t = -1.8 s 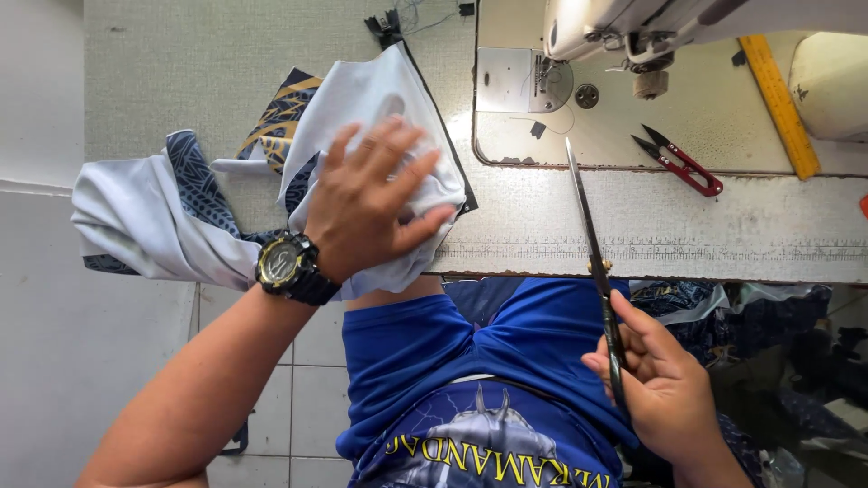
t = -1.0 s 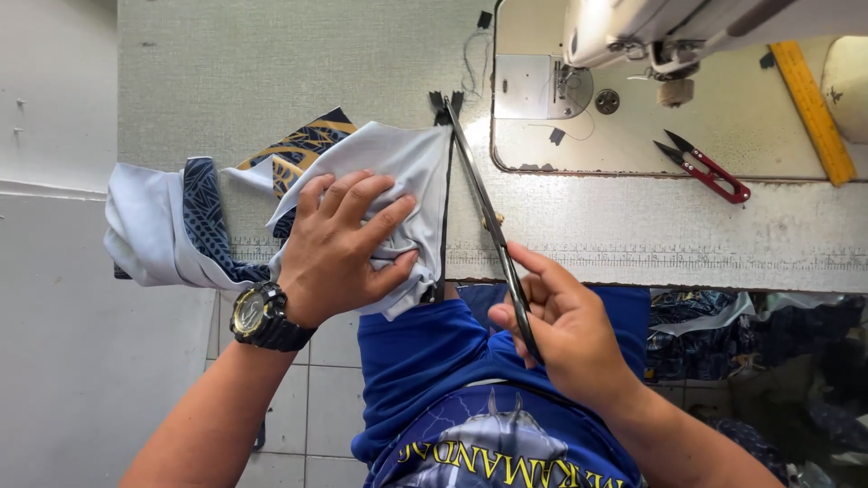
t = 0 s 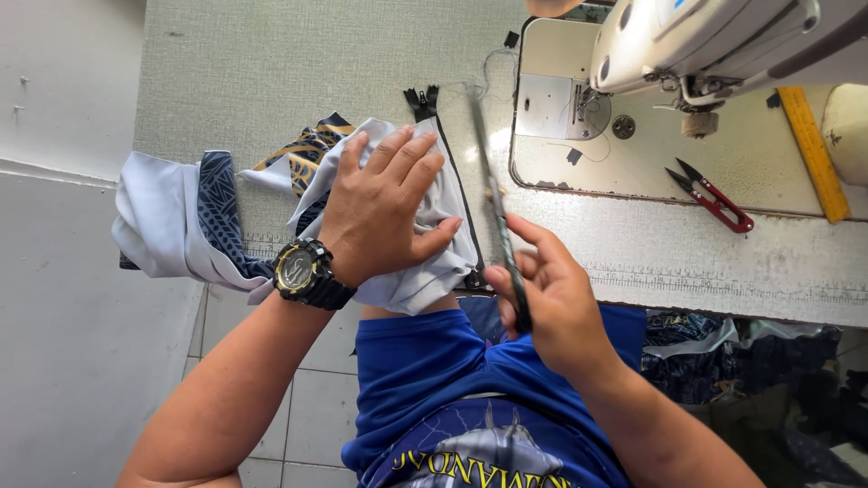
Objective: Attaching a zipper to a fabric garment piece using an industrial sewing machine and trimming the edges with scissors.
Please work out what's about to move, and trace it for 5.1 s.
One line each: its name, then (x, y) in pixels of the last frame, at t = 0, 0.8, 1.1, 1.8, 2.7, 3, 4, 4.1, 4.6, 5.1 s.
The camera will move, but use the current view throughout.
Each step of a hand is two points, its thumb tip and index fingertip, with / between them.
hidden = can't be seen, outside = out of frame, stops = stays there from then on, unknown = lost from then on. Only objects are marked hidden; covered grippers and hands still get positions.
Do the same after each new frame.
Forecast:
navy, gold and white garment piece with black zipper: (350, 210) (347, 213) (345, 211) (341, 217) (340, 215) (341, 215) (326, 188) (324, 173) (302, 152) (277, 172)
large black-handled scissors: (495, 198) (483, 186) (513, 241) (489, 196) (533, 199) (479, 244) (597, 267) (696, 264) (799, 183) (804, 194)
left hand: (459, 221)/(440, 158) (457, 218)/(436, 158) (457, 213)/(432, 155) (450, 215)/(431, 156) (451, 222)/(427, 164) (450, 222)/(426, 164) (438, 171)/(420, 114) (436, 122)/(414, 66) (245, 190)/(201, 162) (358, 271)/(359, 252)
right hand: (490, 273)/(500, 215) (485, 255)/(493, 199) (524, 334)/(532, 264) (522, 292)/(516, 216) (542, 290)/(552, 228) (502, 332)/(501, 264) (585, 364)/(613, 290) (664, 351)/(698, 298) (745, 236)/(767, 194) (328, 184)/(339, 173)

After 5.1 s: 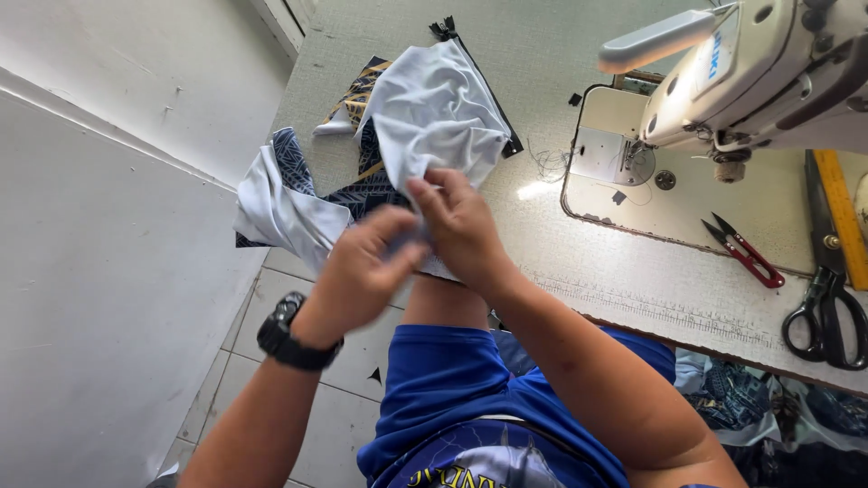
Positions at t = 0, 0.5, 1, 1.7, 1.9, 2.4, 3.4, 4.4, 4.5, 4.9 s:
navy, gold and white garment piece with black zipper: (380, 163) (411, 180) (471, 193) (464, 185) (464, 190) (464, 189) (461, 186) (465, 171) stops
left hand: (425, 250)/(429, 235) (433, 212)/(423, 171) (414, 207)/(395, 189) (461, 277)/(461, 193) (457, 253)/(459, 192) (459, 262)/(460, 191) (453, 242)/(457, 187) unknown
right hand: (415, 179)/(420, 178) (492, 199)/(498, 183) (679, 232)/(685, 226) (500, 270)/(504, 230) (470, 285)/(465, 245) (472, 298)/(459, 253) (477, 312)/(467, 267) (475, 230)/(482, 170) (519, 258)/(509, 204) (515, 213)/(512, 199)

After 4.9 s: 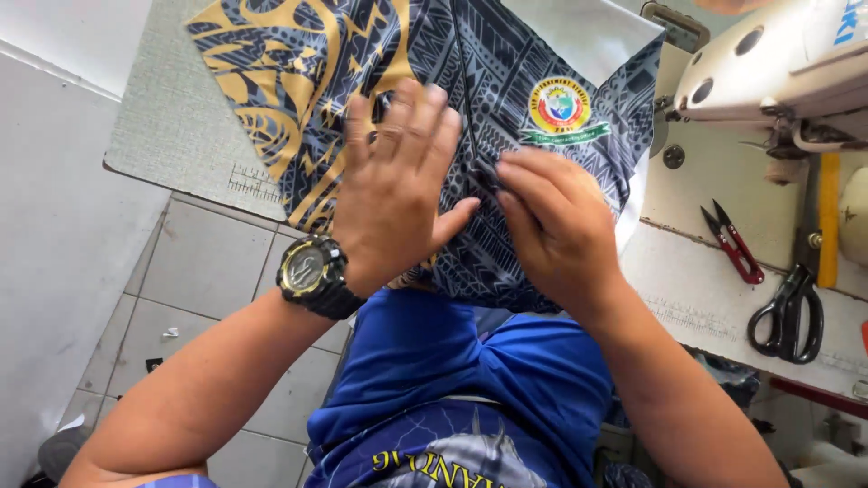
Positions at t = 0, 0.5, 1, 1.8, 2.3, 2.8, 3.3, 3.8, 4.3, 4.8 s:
navy, gold and white garment piece with black zipper: (448, 129) (448, 113) (450, 108) (450, 110) (457, 106) (449, 109) (450, 116) (449, 129) (447, 212) (357, 89)
left hand: (481, 203)/(454, 117) (471, 217)/(471, 168) (471, 215)/(470, 168) (468, 219)/(474, 153) (470, 219)/(475, 150) (470, 224)/(476, 153) (470, 224)/(475, 147) (466, 228)/(470, 148) (441, 186)/(456, 152) (314, 160)/(324, 127)
right hand: (505, 197)/(502, 177) (488, 206)/(489, 170) (489, 203)/(486, 167) (488, 203)/(487, 167) (489, 201)/(492, 174) (489, 204)/(491, 171) (498, 226)/(503, 184) (472, 315)/(476, 288) (546, 306)/(546, 272) (530, 158)/(523, 146)

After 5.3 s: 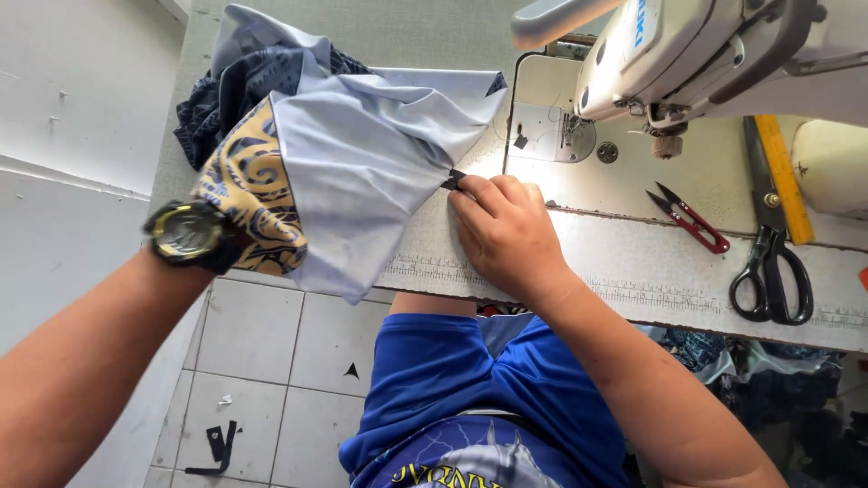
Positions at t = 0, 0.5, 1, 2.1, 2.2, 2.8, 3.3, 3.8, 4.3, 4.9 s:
navy, gold and white garment piece with black zipper: (332, 149) (334, 125) (331, 130) (331, 130) (331, 130) (330, 134) (330, 132) (329, 136) (373, 170) (408, 172)
left hand: (169, 216)/(184, 184) (423, 195)/(425, 188) (422, 157)/(426, 155) (433, 179)/(433, 175) (439, 179)/(433, 175) (428, 168)/(434, 170) (435, 172)/(435, 169) (434, 174)/(431, 177) (511, 202)/(502, 210) (546, 197)/(542, 194)
right hand: (460, 211)/(451, 195) (455, 209)/(453, 196) (455, 213)/(454, 194) (470, 203)/(470, 196) (468, 205)/(468, 195) (462, 209)/(464, 192) (460, 210)/(463, 195) (461, 209)/(462, 194) (546, 239)/(554, 226) (571, 202)/(568, 193)

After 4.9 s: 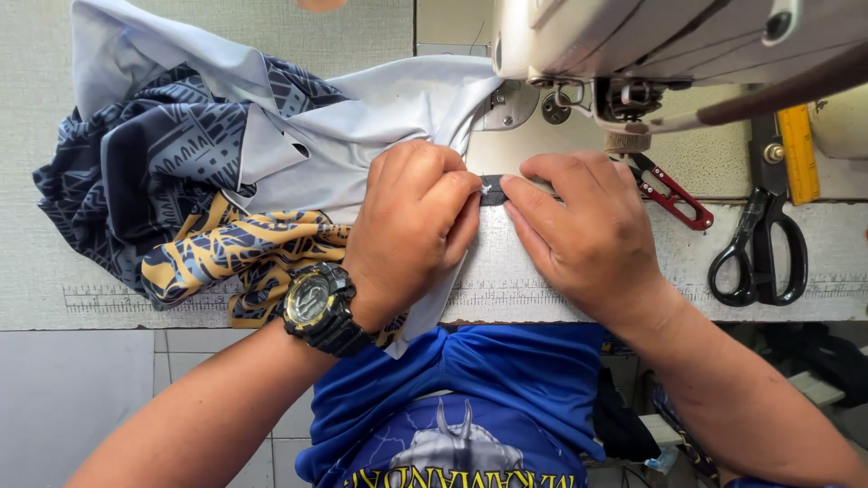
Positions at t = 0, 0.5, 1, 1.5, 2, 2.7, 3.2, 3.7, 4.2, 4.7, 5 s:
navy, gold and white garment piece with black zipper: (271, 183) (268, 161) (270, 153) (245, 177) (224, 162) (215, 167) (214, 158) (260, 118) (269, 90) (270, 88) (273, 84)
small black fabric scrap: (431, 104) (431, 104) (431, 104) (431, 104) (431, 104) (464, 127) (479, 110) (479, 110) hidden hidden hidden
left hand: (478, 191)/(472, 188) (475, 169)/(465, 169) (474, 172)/(464, 168) (455, 188)/(444, 188) (431, 148)/(418, 156) (429, 157)/(415, 159) (427, 152)/(415, 157) (469, 126)/(452, 126) (475, 105)/(463, 100) (481, 93)/(466, 92) (480, 87)/(463, 87)
right hand: (513, 194)/(508, 182) (505, 180)/(499, 170) (505, 181)/(501, 170) (513, 152)/(487, 106) (489, 116)/(497, 111) (489, 150)/(489, 154) (721, 81)/(592, 106) (527, 91)/(545, 44) (540, 64)/(535, 38) (545, 62)/(539, 41) (545, 59)/(535, 32)

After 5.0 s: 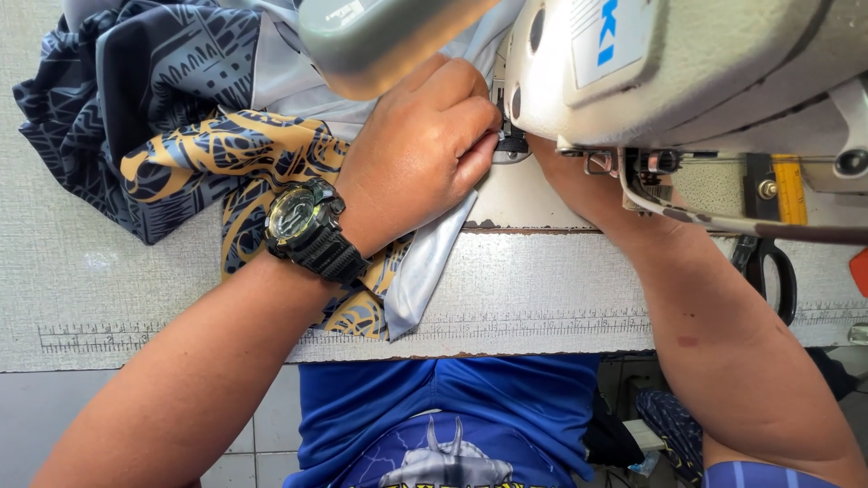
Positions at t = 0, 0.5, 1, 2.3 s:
right hand: (556, 104)/(546, 76) (565, 109)/(548, 69) (574, 113)/(548, 77) (524, 142)/(529, 133)

